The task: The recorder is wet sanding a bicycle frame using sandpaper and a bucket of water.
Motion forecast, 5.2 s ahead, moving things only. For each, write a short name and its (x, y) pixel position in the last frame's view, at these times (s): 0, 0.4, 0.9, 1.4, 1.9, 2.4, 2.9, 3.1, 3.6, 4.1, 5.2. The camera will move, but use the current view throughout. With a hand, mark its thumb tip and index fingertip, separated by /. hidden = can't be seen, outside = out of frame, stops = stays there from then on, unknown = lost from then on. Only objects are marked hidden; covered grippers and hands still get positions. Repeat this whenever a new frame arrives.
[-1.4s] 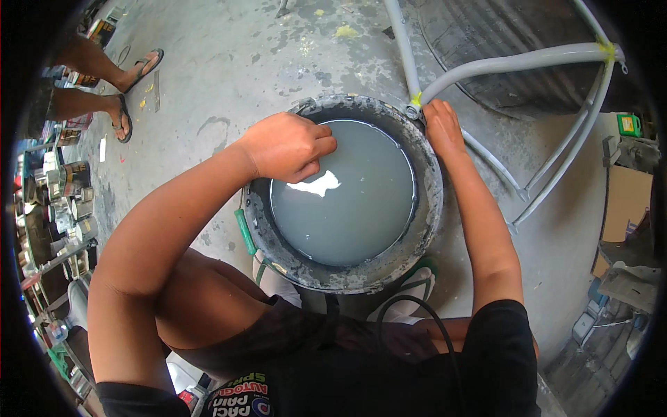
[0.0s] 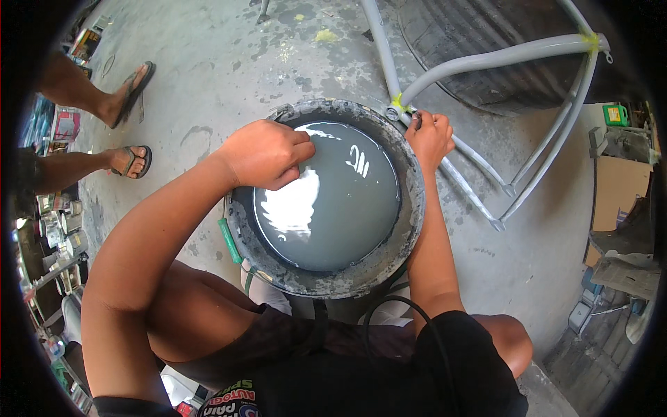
small dark piece of sandpaper: (418, 121) (407, 112) (409, 112) (429, 144) hidden hidden hidden hidden hidden (366, 172) (359, 163)
left hand: (291, 169)/(296, 154) (291, 170)/(298, 155) (296, 171)/(303, 155) (301, 170)/(324, 149) (334, 186)/(363, 159) (324, 289)/(351, 269) (283, 197)/(298, 174) (289, 199)/(291, 192) (309, 163)/(312, 159) (260, 106)/(269, 85) (258, 38)/(252, 62)
right hand: (415, 117)/(424, 111) (405, 118)/(408, 119) (408, 117)/(409, 118) (428, 153)/(429, 140) (375, 178)/(365, 166) (373, 187)/(370, 181) (375, 151)/(376, 143) (373, 180)/(374, 178) (357, 193)/(359, 191) (364, 184)/(352, 155) (369, 163)/(365, 144)

